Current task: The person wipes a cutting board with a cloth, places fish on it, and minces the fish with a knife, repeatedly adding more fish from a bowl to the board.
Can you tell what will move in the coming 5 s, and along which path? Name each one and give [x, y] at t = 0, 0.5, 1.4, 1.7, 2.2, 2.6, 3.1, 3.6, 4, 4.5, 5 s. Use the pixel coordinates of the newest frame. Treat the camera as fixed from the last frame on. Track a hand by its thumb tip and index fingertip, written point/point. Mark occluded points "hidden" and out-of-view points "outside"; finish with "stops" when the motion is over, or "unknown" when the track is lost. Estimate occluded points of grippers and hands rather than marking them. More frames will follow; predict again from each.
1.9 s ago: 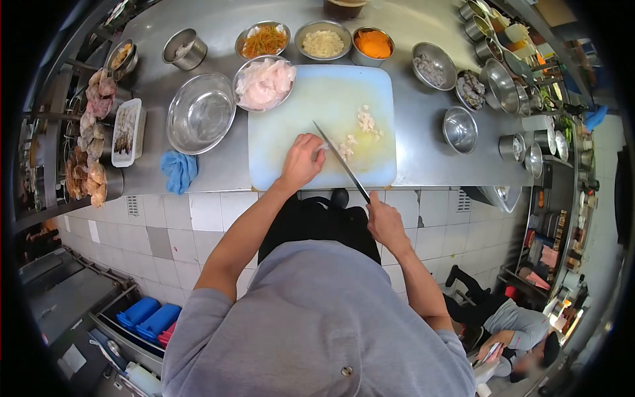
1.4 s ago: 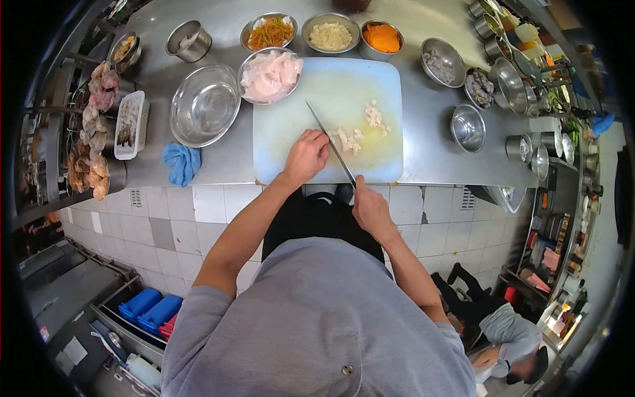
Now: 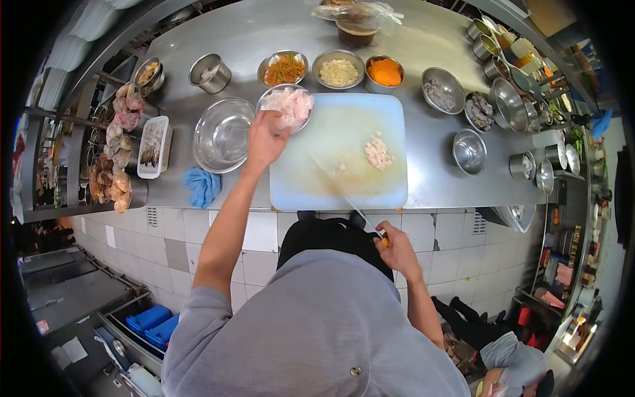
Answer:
long knife with yellow handle: [356, 209] [386, 182] [378, 197] [385, 197] [387, 200] [380, 201] [364, 201] [355, 188] [357, 187] [360, 202] [356, 182]
pale fish slice: hidden [274, 111] [338, 135] [344, 165] [342, 175] [342, 175] [345, 180] [342, 179] [343, 178] [343, 169] [341, 172]
left hand: [288, 131]/[284, 115] [274, 110]/[273, 104] [335, 143]/[337, 122] [343, 167]/[354, 147] [327, 159]/[329, 146] [344, 185]/[336, 177] [342, 182]/[345, 173] [343, 183]/[345, 174] [339, 184]/[340, 176] stops
right hand: [377, 238]/[382, 229] [397, 220]/[400, 212] [389, 230]/[394, 225] [394, 228]/[398, 225] [394, 230]/[399, 228] [389, 233]/[394, 232] [382, 239]/[386, 237] [370, 224]/[372, 214] [371, 220]/[376, 215] [374, 234]/[378, 226] [368, 215]/[374, 209]

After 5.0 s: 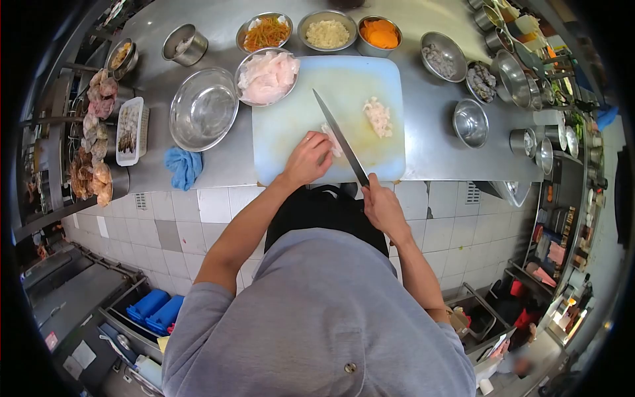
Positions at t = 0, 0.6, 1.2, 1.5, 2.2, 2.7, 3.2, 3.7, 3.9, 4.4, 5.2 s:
long knife with yellow handle: [349, 153] [377, 168] [375, 181] [361, 155] [362, 162] [367, 164] [360, 164] [363, 175] [350, 160] [363, 179] [357, 179]
pale fish slice: [332, 142] [341, 132] [341, 139] [343, 140] [342, 143] [345, 140] stops
left hand: [329, 153]/[331, 146] [339, 143]/[337, 128] [344, 141]/[345, 132] [344, 143]/[346, 134] [342, 144]/[345, 136] [339, 147]/[340, 138] [336, 145]/[338, 137] [332, 148]/[334, 139] [332, 149]/[334, 141] [327, 150]/[329, 143] [324, 152]/[325, 145]
right hand: [364, 189]/[370, 183] [385, 200]/[390, 197] [390, 219]/[396, 214] [373, 190]/[378, 180] [376, 197]/[380, 187] [386, 202]/[390, 194] [379, 200]/[382, 188] [384, 211]/[386, 200] [369, 195]/[374, 186] [385, 212]/[388, 204] [381, 214]/[385, 205]

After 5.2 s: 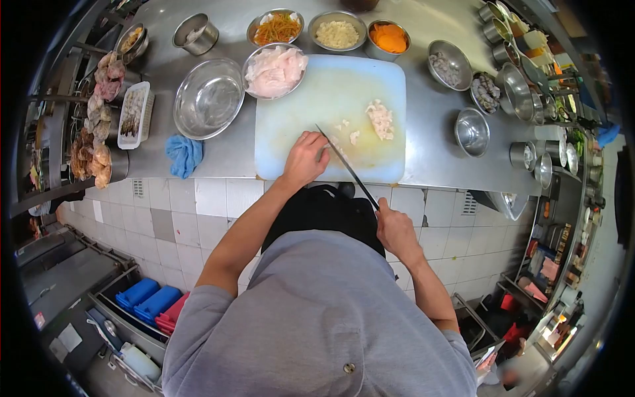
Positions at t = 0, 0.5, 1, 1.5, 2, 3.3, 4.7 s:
long knife with yellow handle: [356, 179] [368, 166] [390, 158] [386, 157] [375, 159] [368, 173] [353, 170]
pale fish slice: [347, 137] [347, 135] [376, 129] [374, 126] hidden hidden hidden
pale fish slice: hidden hidden hidden hidden hidden [313, 98] [335, 158]
left hand: [325, 150]/[326, 143] [342, 138]/[343, 129] [357, 138]/[372, 127] [352, 142]/[370, 130] [278, 95]/[278, 76] [313, 100]/[318, 95] [337, 160]/[340, 151]
right hand: [378, 215]/[382, 206] [382, 196]/[387, 189] [399, 192]/[409, 183] [397, 191]/[409, 181] [387, 199]/[398, 193] [380, 209]/[388, 203] [370, 211]/[373, 201]

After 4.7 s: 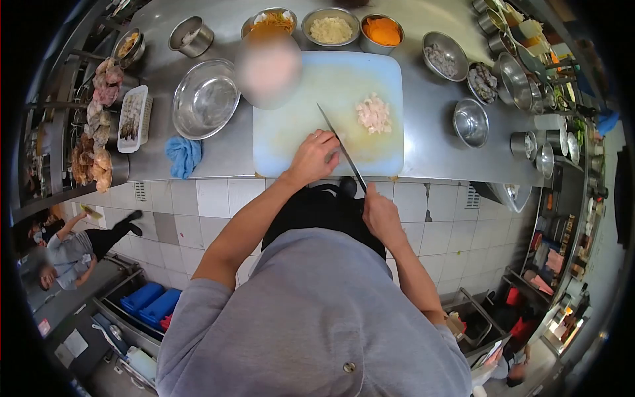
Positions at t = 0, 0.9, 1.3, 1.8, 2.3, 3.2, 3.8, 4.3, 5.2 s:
long knife with yellow handle: [351, 164] [349, 167] [372, 161] [366, 163] [351, 150] [348, 150] [340, 147] [348, 170] [340, 162]
pale fish slice: [332, 152] [335, 145] [339, 153] [331, 138] [330, 138] [326, 138] [331, 131] stops
left hand: [335, 155]/[338, 144] [331, 155]/[333, 148] [332, 159]/[341, 150] [332, 139]/[332, 129] [331, 142]/[333, 131] [324, 142]/[326, 134] [322, 142]/[324, 134] stops
right hand: [370, 204]/[372, 194] [367, 205]/[371, 196] [383, 195]/[388, 193] [380, 202]/[386, 201] [366, 185]/[370, 177] [363, 188]/[368, 181] [357, 182]/[361, 176] [363, 204]/[369, 197] [356, 196]/[362, 188]

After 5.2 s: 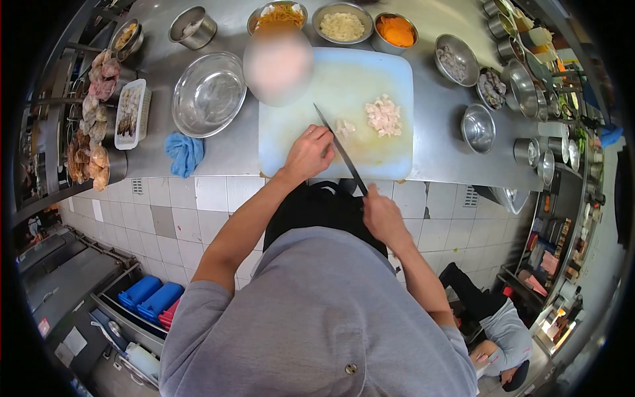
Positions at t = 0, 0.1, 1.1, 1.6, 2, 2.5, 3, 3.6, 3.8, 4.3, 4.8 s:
long knife with yellow handle: [349, 165] [341, 153] [388, 146] [384, 152] [380, 148] [366, 158] [387, 146] [407, 135] [404, 141] [385, 157] [378, 167]
pale fish slice: [343, 130] [344, 131] [376, 117] [374, 120] hidden hidden hidden hidden hidden hidden hidden
pale fish slice: hidden hidden hidden hidden hidden [264, 57] [269, 55] [266, 55] [262, 53] [328, 114] [343, 133]
left hand: [329, 146]/[330, 139] [328, 146]/[330, 138] [353, 128]/[372, 113] [355, 139]/[377, 129] [299, 79]/[299, 61] [264, 60]/[262, 55] [263, 57]/[265, 52] [261, 57]/[264, 51] [260, 50]/[259, 51] [332, 111]/[337, 109] [326, 146]/[328, 134]
right hand: [365, 200]/[370, 193] [355, 187]/[360, 179] [402, 183]/[410, 175] [394, 186]/[408, 175] [389, 187]/[403, 181] [375, 187]/[381, 185] [385, 177]/[389, 177] [404, 174]/[409, 174] [402, 174]/[408, 174] [390, 185]/[396, 187] [387, 197]/[391, 196]

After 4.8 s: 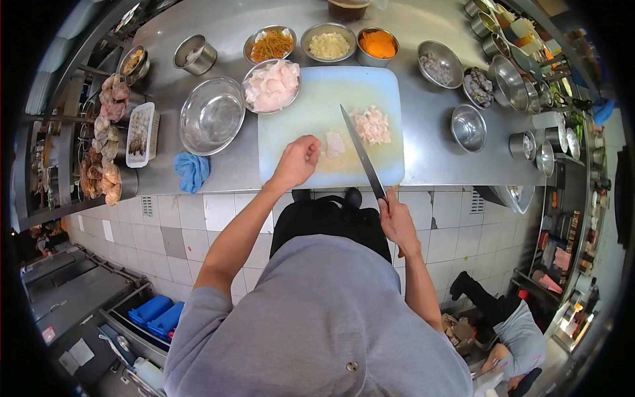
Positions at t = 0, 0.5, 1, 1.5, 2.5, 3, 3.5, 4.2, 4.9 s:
long knife with yellow handle: [370, 174] [359, 179] [351, 162] [351, 177] [364, 172] [353, 158] [364, 183] [359, 178] [354, 177]
left hand: [319, 157]/[320, 146] [328, 152]/[335, 145] [325, 156]/[330, 148] [326, 156]/[332, 148] [340, 147]/[338, 139] [339, 150]/[340, 144] [335, 152]/[336, 146] [332, 153]/[332, 147] [328, 155]/[329, 151]
right hand: [380, 201]/[385, 200] [375, 217]/[380, 214] [361, 193]/[366, 189] [364, 212]/[369, 204] [377, 209]/[382, 205] [366, 194]/[370, 187] [379, 219]/[383, 211] [377, 212]/[381, 205] [373, 212]/[378, 203]

